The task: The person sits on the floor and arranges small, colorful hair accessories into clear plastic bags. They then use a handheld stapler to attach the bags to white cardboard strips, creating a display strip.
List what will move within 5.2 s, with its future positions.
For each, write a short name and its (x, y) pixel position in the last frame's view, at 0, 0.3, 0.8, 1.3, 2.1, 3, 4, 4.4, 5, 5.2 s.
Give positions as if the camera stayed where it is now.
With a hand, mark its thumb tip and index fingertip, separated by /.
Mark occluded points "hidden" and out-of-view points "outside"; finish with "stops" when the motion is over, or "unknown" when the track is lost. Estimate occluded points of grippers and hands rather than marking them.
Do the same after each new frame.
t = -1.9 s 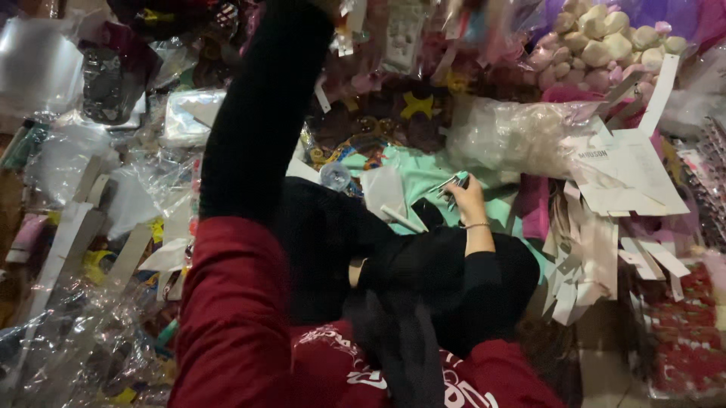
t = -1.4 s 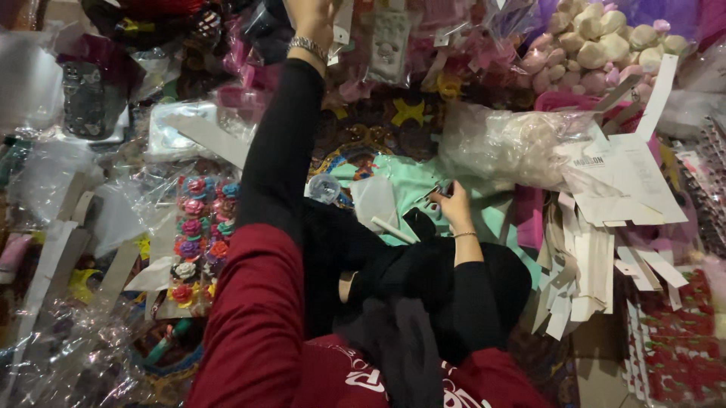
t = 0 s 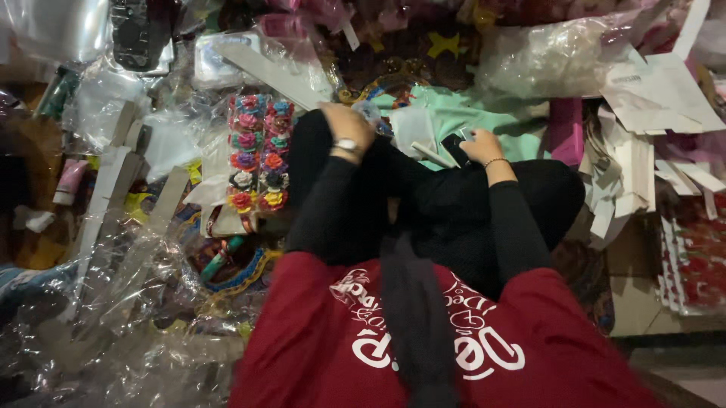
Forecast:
small handheld stapler: (466, 136) (460, 148) (452, 143) (451, 148) hidden hidden hidden hidden hidden hidden
clear pack of colorful flower hair clips: (259, 152) (259, 152) (259, 152) (259, 152) (259, 152) (259, 152) (259, 152) (259, 152) (259, 152) (254, 137)
left hand: (380, 125)/(361, 124) (462, 177)/(443, 165) (448, 171)/(427, 169) (443, 173)/(423, 175) (407, 143)/(407, 127) (442, 127)/(433, 105) (423, 118)/(419, 111) (429, 126)/(421, 118) (275, 134)/(236, 124) (271, 160)/(233, 159)
right hand: (454, 146)/(463, 134) (450, 164)/(457, 150) (453, 159)/(452, 151) (443, 173)/(444, 151) (466, 148)/(484, 143) (443, 124)/(447, 119) (447, 131)/(449, 131) (448, 126)/(448, 129) (445, 138)/(452, 131) (445, 138)/(452, 130)

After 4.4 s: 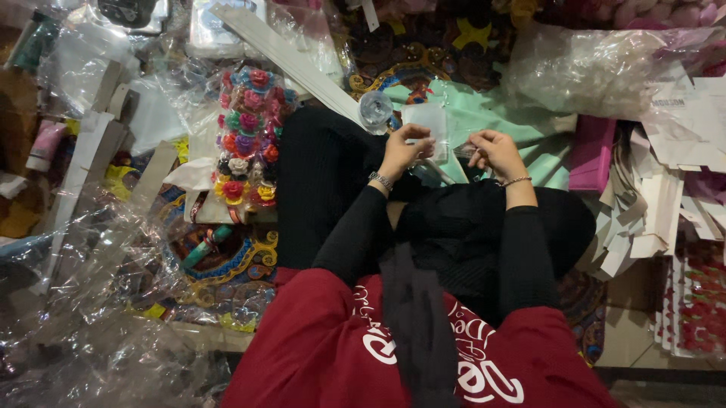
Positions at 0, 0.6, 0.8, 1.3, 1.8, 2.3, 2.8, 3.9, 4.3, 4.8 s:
clear pack of colorful flower hair clips: (250, 136) (250, 136) (249, 125) (213, 57) (413, 93) (414, 97) (422, 101) (441, 155) (450, 139) (425, 120)
left hand: (443, 135)/(436, 124) (272, 125)/(228, 110) (265, 153)/(223, 148) (231, 110)/(187, 100) (424, 99)/(406, 97) (423, 107)/(410, 101) (427, 123)/(422, 107) (431, 137)/(445, 134) (440, 153)/(436, 126) (439, 142)/(427, 124)
right hand: (464, 135)/(464, 137) (459, 146)/(468, 137) (459, 146)/(468, 137) (461, 147)/(463, 136) (452, 154)/(465, 119) (449, 170)/(452, 129) (464, 161)/(449, 144) (512, 121)/(508, 114) (504, 113)/(502, 105) (445, 151)/(473, 107)

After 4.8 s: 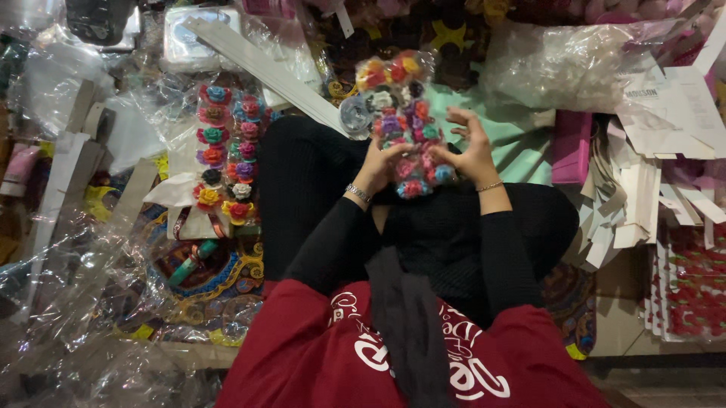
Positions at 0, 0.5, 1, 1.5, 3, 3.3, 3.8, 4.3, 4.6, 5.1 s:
clear pack of colorful flower hair clips: (404, 125) (377, 116) (375, 114) (375, 114) (419, 138) (421, 138) (414, 133) (442, 101) (414, 85) (397, 77)
left hand: (420, 146)/(407, 129) (396, 125)/(377, 115) (391, 123)/(372, 117) (394, 125)/(375, 118) (432, 155)/(417, 135) (430, 157)/(420, 139) (421, 151)/(412, 134) (386, 111)/(383, 119) (399, 116)/(375, 108) (385, 93)/(355, 64)
right hand: (426, 154)/(450, 110) (429, 161)/(425, 140) (436, 156)/(423, 135) (437, 147)/(431, 145) (433, 139)/(443, 137) (453, 123)/(456, 131) (446, 143)/(447, 115) (451, 110)/(475, 87) (434, 85)/(466, 81) (416, 104)/(447, 79)

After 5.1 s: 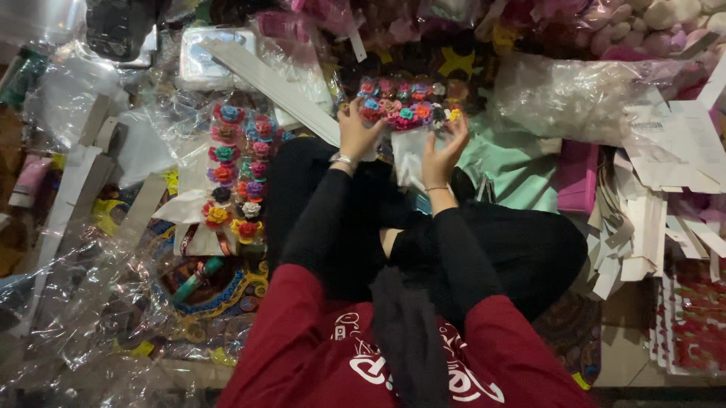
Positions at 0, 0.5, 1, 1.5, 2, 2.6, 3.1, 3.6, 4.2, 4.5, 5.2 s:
teal and pink flower hair clip: hidden (407, 114) (406, 113) (410, 146) (404, 151) (408, 157) (401, 155) (411, 159) (421, 154) (427, 158) (438, 147)
purple and orange flower hair clip: hidden (423, 111) (424, 109) (420, 129) (423, 143) (426, 164) (441, 168) (433, 169) hidden hidden (435, 161)
left hand: (398, 118)/(369, 90) (388, 130)/(385, 109) (387, 135)/(390, 91) (404, 124)/(399, 112) (421, 163)/(428, 123) (417, 172)/(428, 146) (406, 150)/(418, 132) (411, 169)/(427, 133) (401, 141)/(406, 118) (376, 123)/(380, 114) (411, 171)/(403, 159)
right hand: (428, 130)/(460, 108) (405, 130)/(413, 111) (398, 132)/(406, 97) (417, 167)/(401, 136) (425, 172)/(438, 129) (422, 172)/(434, 155) (435, 171)/(449, 162) (403, 175)/(422, 148) (412, 165)/(430, 148) (424, 168)/(437, 146) (430, 160)/(453, 137)

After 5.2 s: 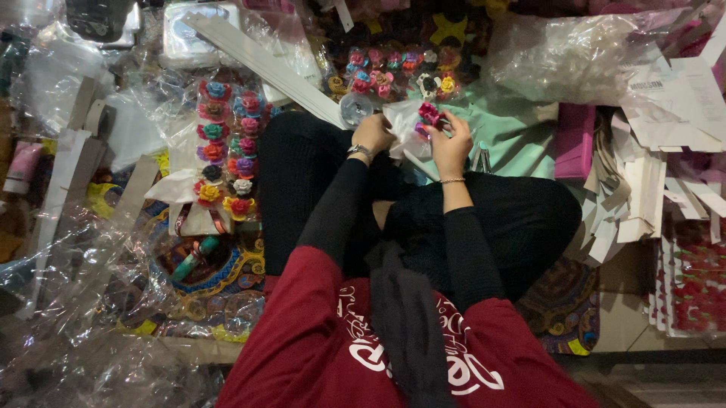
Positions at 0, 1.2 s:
left hand: (404, 141)/(395, 130) (380, 98)/(380, 92)
right hand: (421, 128)/(444, 103) (437, 120)/(434, 111)

